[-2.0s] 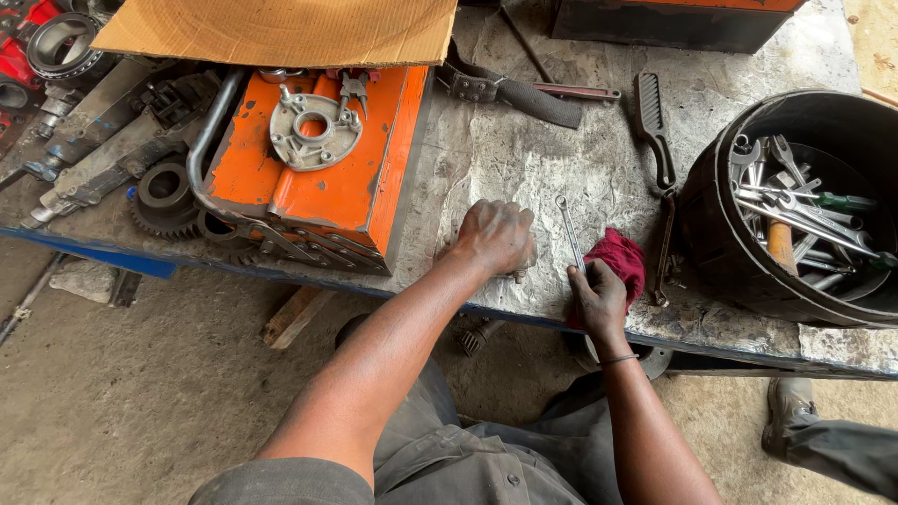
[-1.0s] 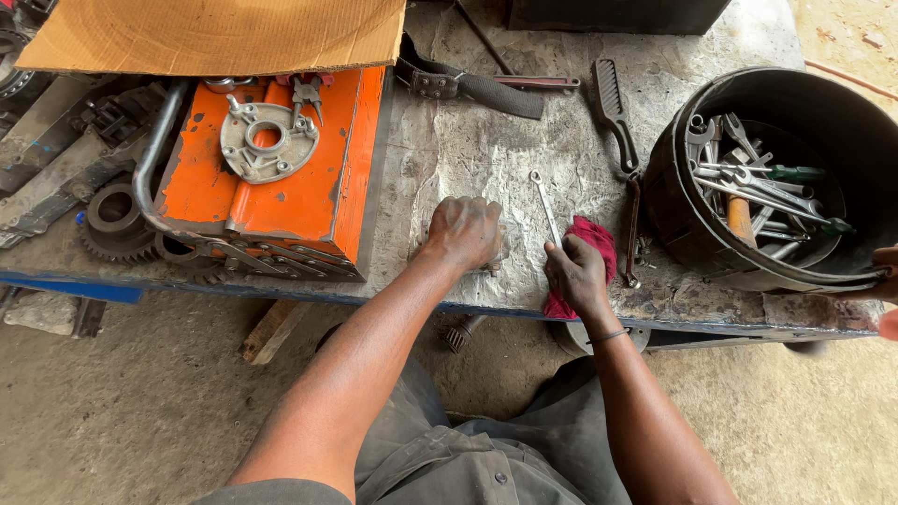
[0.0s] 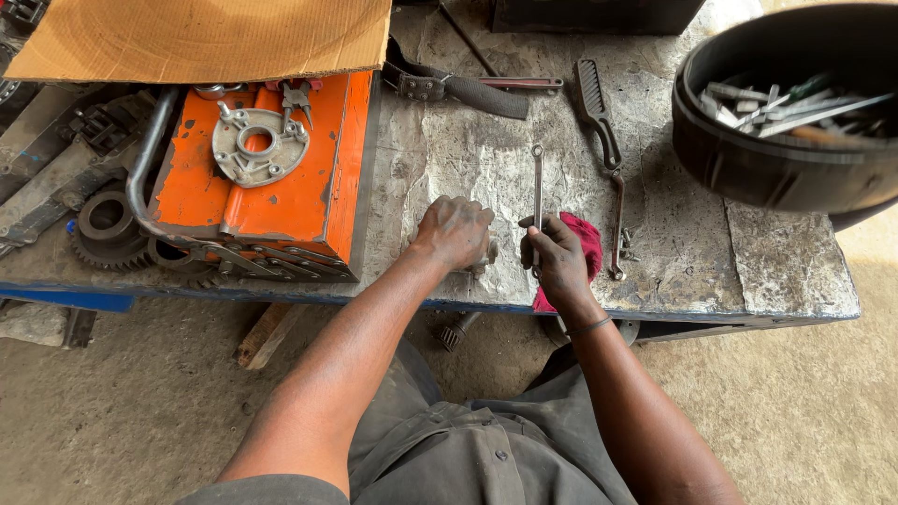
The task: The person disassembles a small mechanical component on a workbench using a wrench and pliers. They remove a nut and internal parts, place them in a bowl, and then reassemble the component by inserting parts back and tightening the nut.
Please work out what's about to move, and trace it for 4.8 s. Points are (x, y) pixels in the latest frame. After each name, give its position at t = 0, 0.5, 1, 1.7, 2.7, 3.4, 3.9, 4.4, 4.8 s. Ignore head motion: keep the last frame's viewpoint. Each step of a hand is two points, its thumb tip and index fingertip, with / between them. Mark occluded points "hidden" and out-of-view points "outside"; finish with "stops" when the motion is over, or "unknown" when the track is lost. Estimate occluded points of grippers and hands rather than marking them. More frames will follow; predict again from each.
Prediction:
small silver ring wrench: (537, 208) (527, 218) (518, 219) (534, 208) (542, 204) (528, 223) (524, 172) (513, 164) (524, 230)
right hand: (532, 228)/(521, 225) (528, 227)/(511, 232) (518, 231)/(504, 231) (524, 222)/(520, 218) (541, 223)/(533, 198) (525, 212)/(524, 222) (519, 158)/(514, 177) (508, 150)/(506, 172) (495, 220)/(499, 234)

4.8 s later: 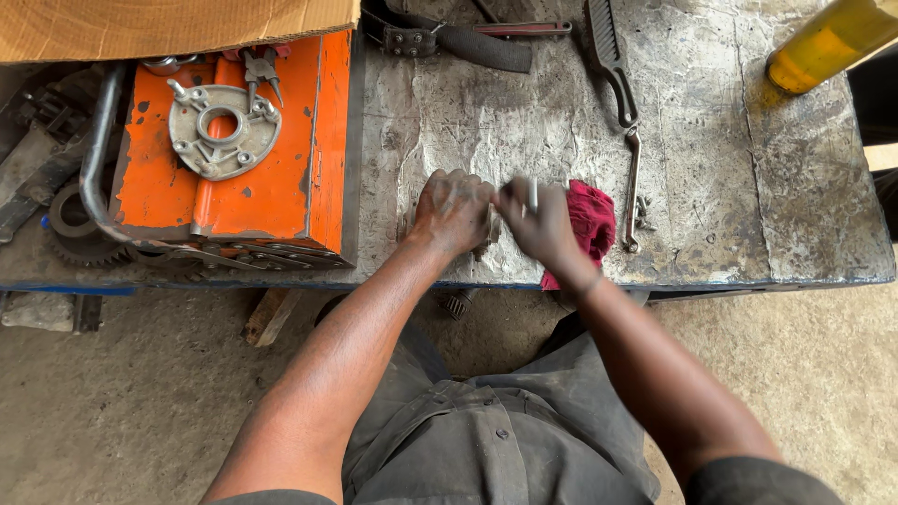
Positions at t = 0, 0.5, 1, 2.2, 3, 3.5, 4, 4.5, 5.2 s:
small silver ring wrench: (529, 201) (539, 198) (537, 260) (522, 166) (537, 196) (540, 218) (519, 265) (529, 247) (494, 309)
right hand: (497, 191)/(502, 205) (515, 183)/(513, 216) (487, 230)/(499, 248) (496, 170)/(495, 204) (511, 189)/(513, 221) (508, 208)/(501, 228) (489, 247)/(492, 262) (496, 238)/(490, 250) (485, 304)/(491, 297)

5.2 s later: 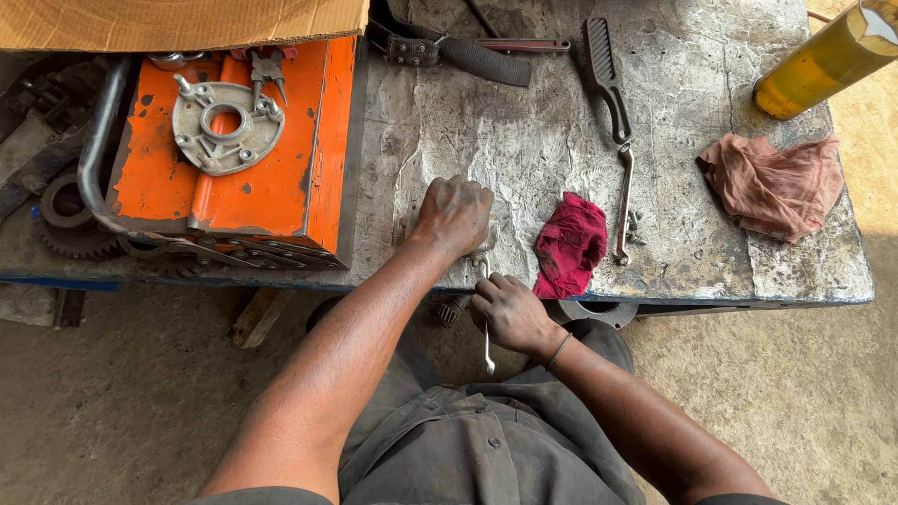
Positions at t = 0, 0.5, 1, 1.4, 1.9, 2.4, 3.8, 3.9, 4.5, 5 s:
small silver ring wrench: (485, 317) (516, 253) (513, 293) (480, 313) (546, 226) (521, 191) stops
grey metal valve housing: (483, 238) (477, 243) (480, 236) (482, 239) (474, 240) (461, 230) (458, 232) (457, 234) (460, 235) (461, 225)
left hand: (473, 214)/(470, 208) (471, 212)/(470, 207) (474, 215)/(468, 210) (468, 213)/(469, 208) (495, 245)/(486, 190) (448, 236)/(455, 204) (470, 263)/(438, 192) (457, 273)/(449, 189) (483, 260)/(457, 197) (485, 237)/(451, 197)
right hand: (477, 312)/(483, 305) (489, 250)/(485, 258) (485, 276)/(499, 284) (473, 308)/(481, 299) (537, 224)/(542, 213) (524, 216)/(533, 180) (548, 228)/(560, 209) stops

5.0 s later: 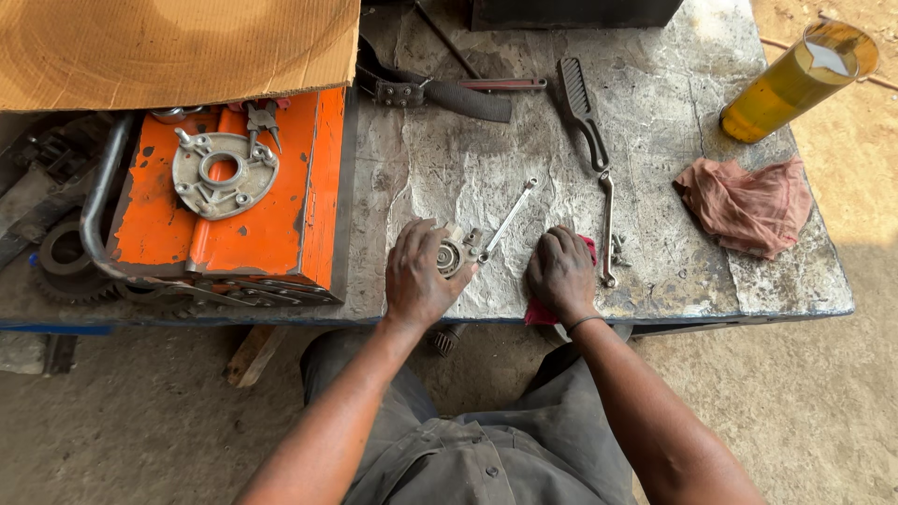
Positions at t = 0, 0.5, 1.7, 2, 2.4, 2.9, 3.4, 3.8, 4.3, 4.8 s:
red-handled circlip pliers: (261, 116) (261, 116) (294, 76) (304, 65) (403, 125) (517, 213) (527, 207) (489, 195) (478, 199) (476, 200)
left hand: (476, 265)/(441, 228) (472, 265)/(448, 232) (285, 112)/(276, 116) (289, 83)/(271, 88) (365, 169)/(365, 157) (427, 228)/(416, 188) (467, 283)/(416, 224) (469, 280)/(426, 221) (474, 278)/(438, 226) (476, 279)/(440, 226)
right hand: (534, 253)/(545, 236) (538, 257)/(548, 238) (536, 250)/(544, 238) (534, 251)/(541, 240) (506, 236)/(537, 202) (529, 172)/(507, 135) (516, 188)/(512, 112) (485, 194)/(494, 119) (466, 196)/(490, 129) (467, 205)/(490, 136)

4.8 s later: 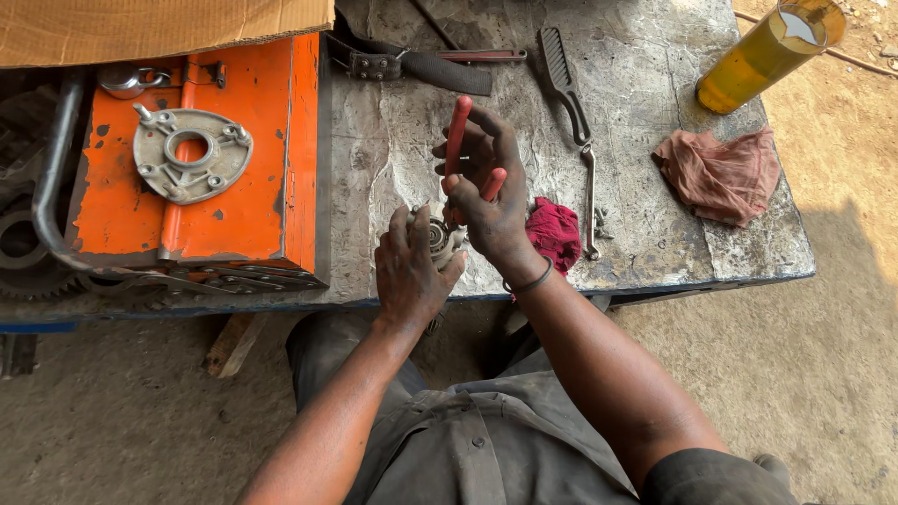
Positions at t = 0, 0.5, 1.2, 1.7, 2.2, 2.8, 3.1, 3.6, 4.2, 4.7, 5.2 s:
grey metal valve housing: (439, 241) (443, 241) (457, 236) (463, 238) (461, 238) (464, 236) (467, 235) (462, 236) (460, 235) (457, 227) (448, 229)
red-handled circlip pliers: (464, 175) (469, 190) (465, 194) (475, 200) (466, 194) (474, 223) (475, 191) (463, 189) (443, 182) (568, 192) (557, 215)
left hand: (462, 257)/(423, 205) (465, 258)/(425, 206) (482, 249)/(454, 212) (484, 246)/(457, 219) (485, 246)/(455, 219) (483, 239)/(461, 222) (493, 252)/(462, 223) (489, 250)/(454, 216) (488, 247)/(451, 225) (476, 231)/(452, 215) (466, 255)/(443, 204)
right hand: (452, 182)/(473, 109) (448, 206)/(485, 125) (458, 212)/(472, 123) (479, 189)/(490, 154) (467, 158)/(471, 138) (468, 198)/(472, 177) (486, 146)/(484, 118) (468, 195)/(481, 101) (440, 194)/(423, 124) (598, 132)/(600, 107) (566, 147)/(581, 158)

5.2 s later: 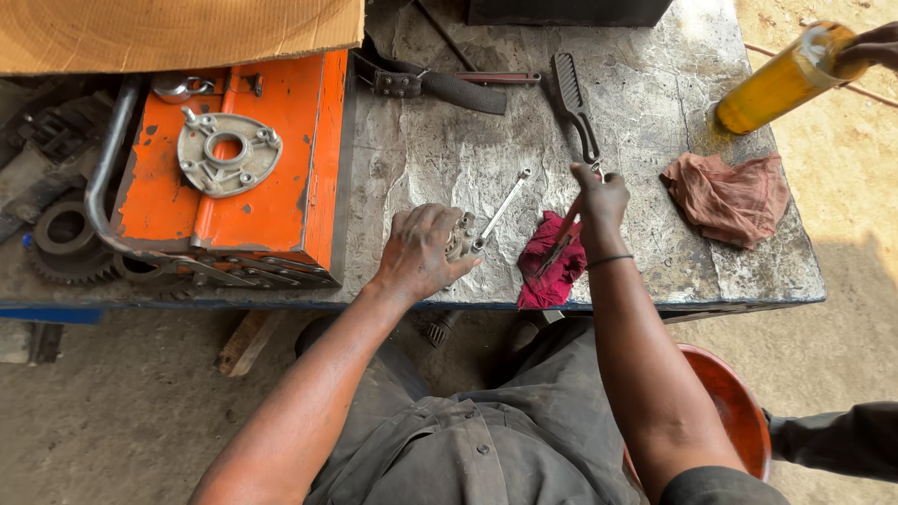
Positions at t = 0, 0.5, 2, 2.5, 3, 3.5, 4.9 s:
grey metal valve housing: (459, 238) (440, 248) (448, 265) (450, 265) (452, 247) (449, 243) (442, 238)
red-handled circlip pliers: (567, 231) (530, 220) (549, 226) stops
round metal end cap: hidden (438, 241) (449, 257) (457, 236) (488, 227) (484, 243) (498, 247)
small piston with black seals: hidden hidden hidden hidden (448, 246) (441, 242) (429, 273)
left hand: (475, 264)/(456, 214) (457, 284)/(428, 206) (442, 289)/(437, 224) (447, 272)/(440, 213) (454, 279)/(436, 255) (454, 281)/(432, 249) (408, 279)/(443, 261)
right hand: (577, 166)/(592, 177) (521, 212)/(569, 184) (451, 284)/(438, 237) (463, 257)/(453, 216) (485, 248)/(491, 208) (481, 266)/(486, 227) (497, 274)/(499, 229)

